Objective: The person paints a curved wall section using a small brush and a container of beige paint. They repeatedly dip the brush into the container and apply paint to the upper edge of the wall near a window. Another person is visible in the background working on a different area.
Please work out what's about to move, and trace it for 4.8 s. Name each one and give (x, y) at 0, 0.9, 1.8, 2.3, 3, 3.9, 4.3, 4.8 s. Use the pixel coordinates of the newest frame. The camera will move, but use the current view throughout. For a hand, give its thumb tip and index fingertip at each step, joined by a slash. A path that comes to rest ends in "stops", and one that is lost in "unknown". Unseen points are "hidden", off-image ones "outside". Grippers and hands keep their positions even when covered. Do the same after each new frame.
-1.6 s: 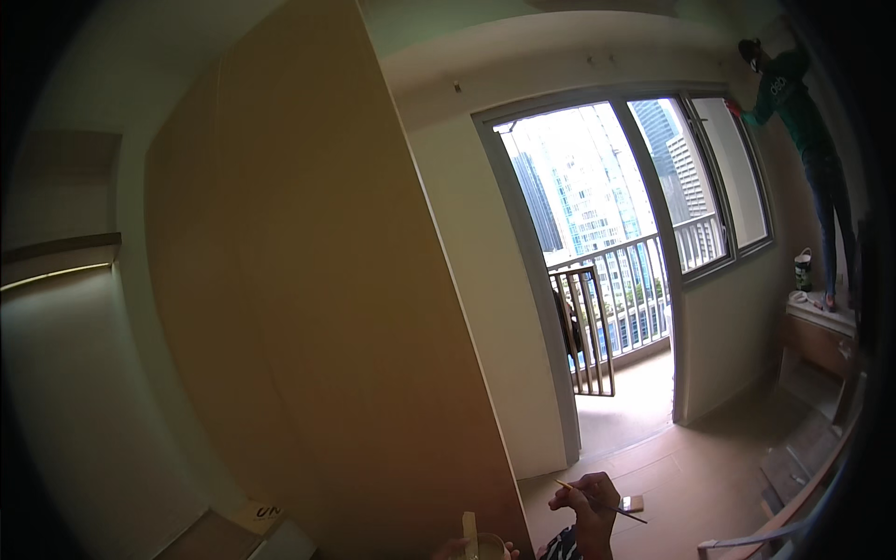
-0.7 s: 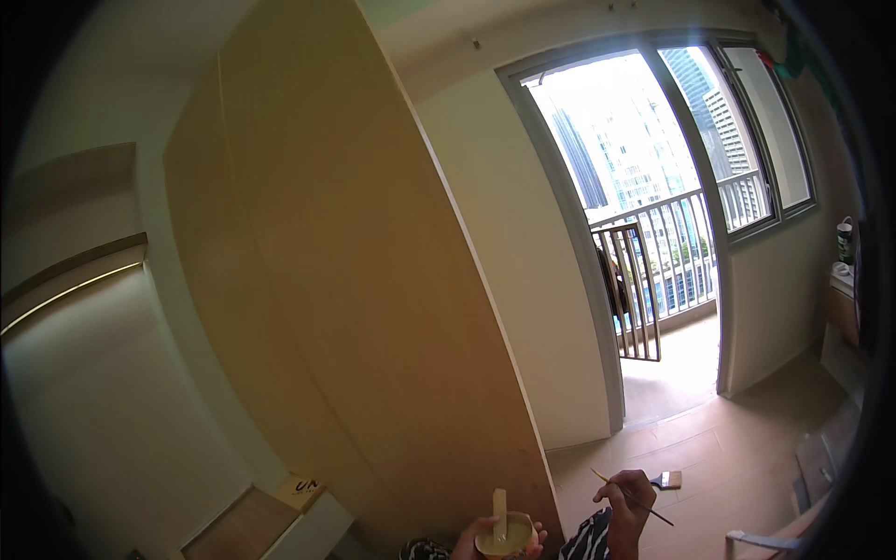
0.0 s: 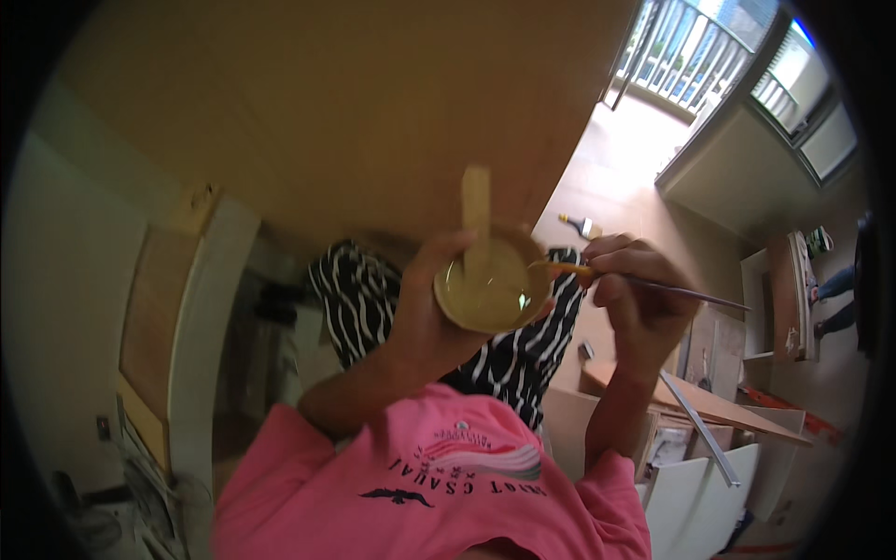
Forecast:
thin artist paintbrush: (641, 283) (604, 344) (608, 349) (774, 217) hidden hidden hidden hidden
cup of beige paint with stir stick: (490, 280) (497, 316) (501, 317) (492, 273) (505, 244) (498, 239) stops
left hand: (460, 228)/(522, 234) (466, 262)/(513, 266) (471, 268)/(515, 264) (468, 229)/(525, 222) (481, 197)/(539, 202) (472, 185)/(534, 194) (464, 188)/(526, 192) (466, 188)/(526, 193)
right hand: (590, 277)/(600, 260) (549, 332)/(556, 317) (551, 339)/(551, 325) (767, 229)/(758, 196) unknown

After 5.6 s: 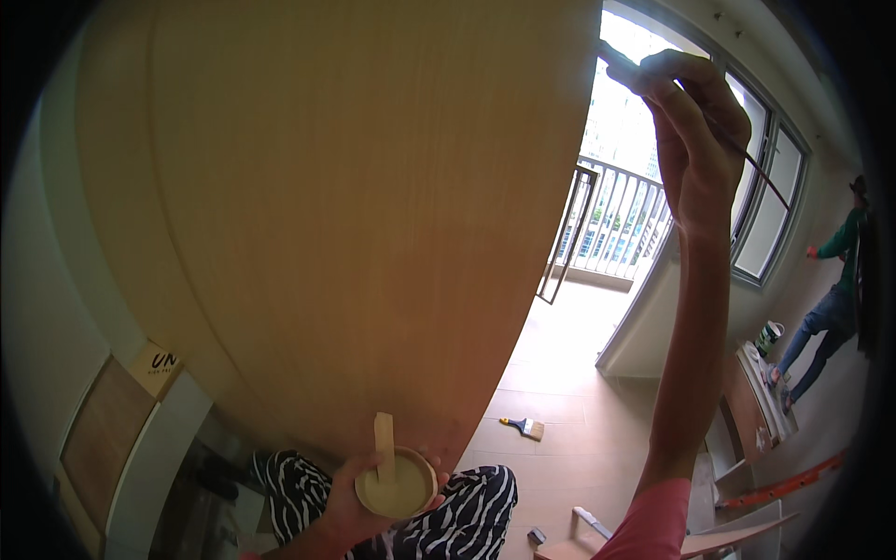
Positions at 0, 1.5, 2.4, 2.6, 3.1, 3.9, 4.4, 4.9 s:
thin artist paintbrush: (700, 112) (702, 111) (700, 125) (702, 130) (699, 138) (700, 139) (702, 137) (705, 131)
right hand: (660, 88)/(649, 65) (672, 100)/(660, 79) (649, 110)/(639, 90) (650, 111)/(638, 97) (649, 119)/(637, 110) (647, 121)/(637, 112) (650, 119)/(638, 109) (655, 109)/(641, 97)

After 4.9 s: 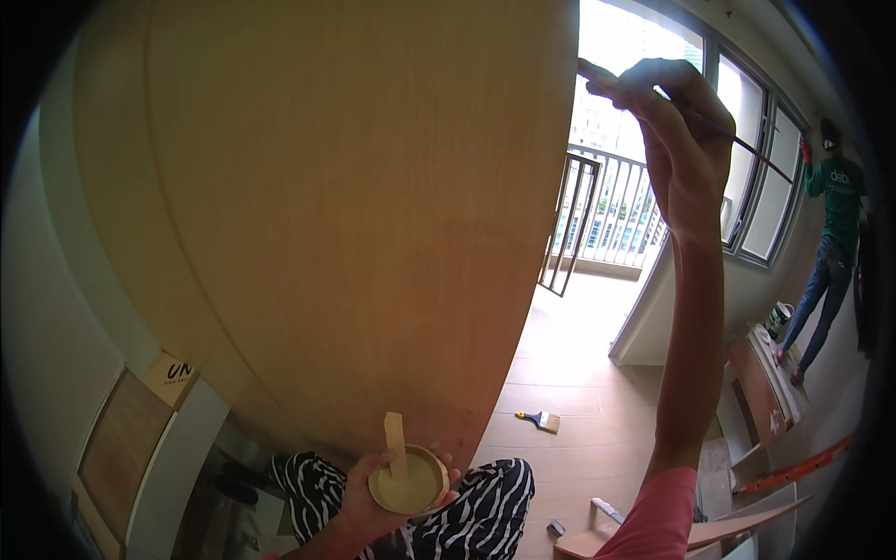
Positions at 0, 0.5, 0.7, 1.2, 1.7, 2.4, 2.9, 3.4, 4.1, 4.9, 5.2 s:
thin artist paintbrush: (690, 112) (696, 74) (698, 75) (695, 52) (701, 43) (701, 54) (703, 54) (701, 50) (703, 59) (695, 86) (692, 93)
right hand: (639, 94)/(624, 84) (658, 60)/(641, 35) (655, 59)/(638, 37) (644, 22)/(630, 10) (654, 28)/(631, 8) (631, 25)/(626, 26) (639, 25)/(625, 19) (643, 21)/(628, 19) (639, 28)/(627, 31) (646, 76)/(625, 67) (642, 83)/(621, 72)

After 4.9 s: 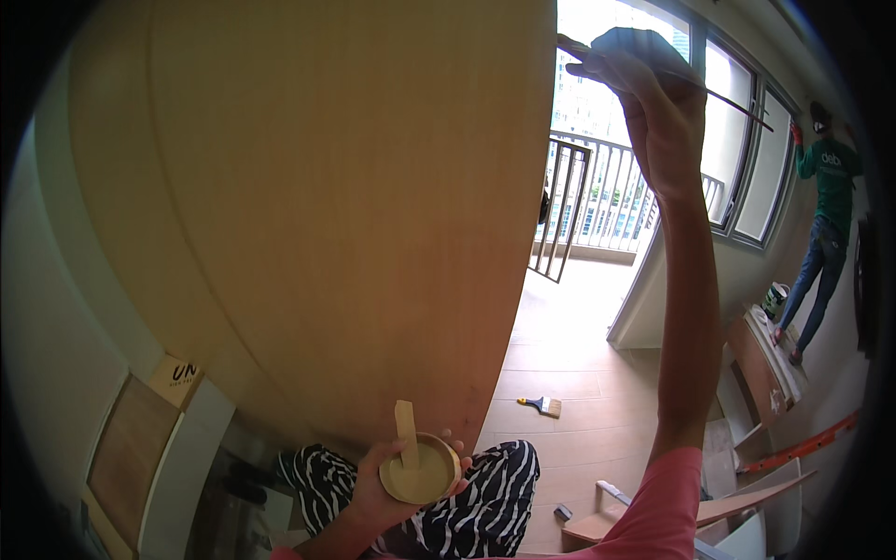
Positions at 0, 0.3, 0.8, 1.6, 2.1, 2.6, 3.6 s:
thin artist paintbrush: (669, 74) (667, 80) (669, 66) (667, 86) (662, 103) (654, 113) (650, 114)
right hand: (623, 67)/(604, 60) (620, 73)/(600, 65) (618, 41)/(606, 36) (619, 76)/(597, 70) (612, 82)/(587, 73) (593, 88)/(575, 84) (585, 91)/(567, 85)

